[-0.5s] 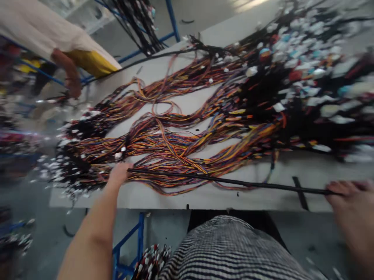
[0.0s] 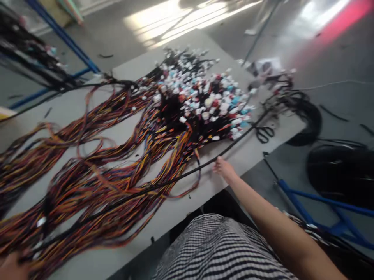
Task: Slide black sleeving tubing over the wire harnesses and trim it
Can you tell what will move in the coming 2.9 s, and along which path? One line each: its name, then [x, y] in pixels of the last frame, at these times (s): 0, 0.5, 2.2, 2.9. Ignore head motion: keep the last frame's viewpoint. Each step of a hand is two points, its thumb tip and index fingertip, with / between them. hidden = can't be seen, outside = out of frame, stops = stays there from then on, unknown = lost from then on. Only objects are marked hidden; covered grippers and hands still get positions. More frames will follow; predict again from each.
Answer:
multicolored wire harness with connectors: [210, 162] [260, 116] [298, 79] hidden
black sleeving tube: [161, 184] [234, 141] [258, 120] hidden
right hand: [218, 157]/[218, 163] [288, 105]/[291, 108] [305, 67]/[297, 80] [262, 130]/[263, 127]

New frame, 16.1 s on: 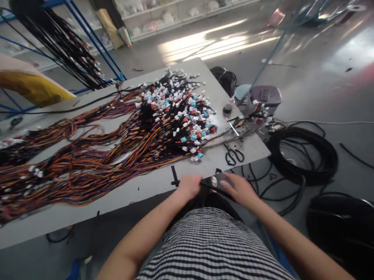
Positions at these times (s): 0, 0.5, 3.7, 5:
black sleeving tube: [212, 187] [240, 150] [199, 135] [222, 142]
left hand: [197, 183]/[197, 182] [232, 152]/[232, 147] [172, 134]/[176, 140] [215, 124]/[216, 132]
right hand: [227, 183]/[225, 177] [248, 148]/[242, 152] [192, 122]/[190, 128] [231, 151]/[232, 155]

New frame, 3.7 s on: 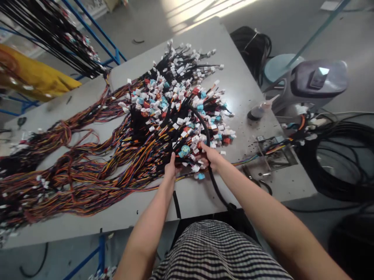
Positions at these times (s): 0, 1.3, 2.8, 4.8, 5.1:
multicolored wire harness with connectors: [248, 159] [248, 159] [258, 149] [256, 152] [255, 153]
black sleeving tube: [210, 163] [244, 187] [277, 145] [237, 167] [233, 170]
left hand: [174, 153]/[179, 160] [237, 164]/[236, 167] [266, 152]/[261, 153] [229, 176]/[220, 188] [212, 186]/[203, 197]
right hand: [200, 142]/[198, 151] [256, 201]/[256, 203] [273, 150]/[267, 146] [278, 146]/[277, 146] unknown

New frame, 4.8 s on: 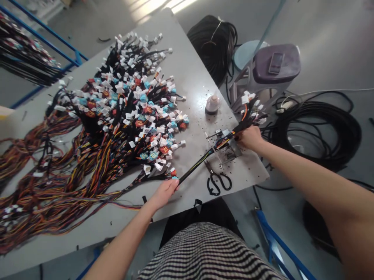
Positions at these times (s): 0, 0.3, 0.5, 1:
multicolored wire harness with connectors: [213, 149] [213, 149] [214, 150] [198, 164]
black sleeving tube: [196, 166] [189, 170] [191, 168] [182, 179]
left hand: [180, 178]/[177, 190] [165, 192]/[161, 202] [166, 192]/[169, 199] [153, 209]/[161, 209]

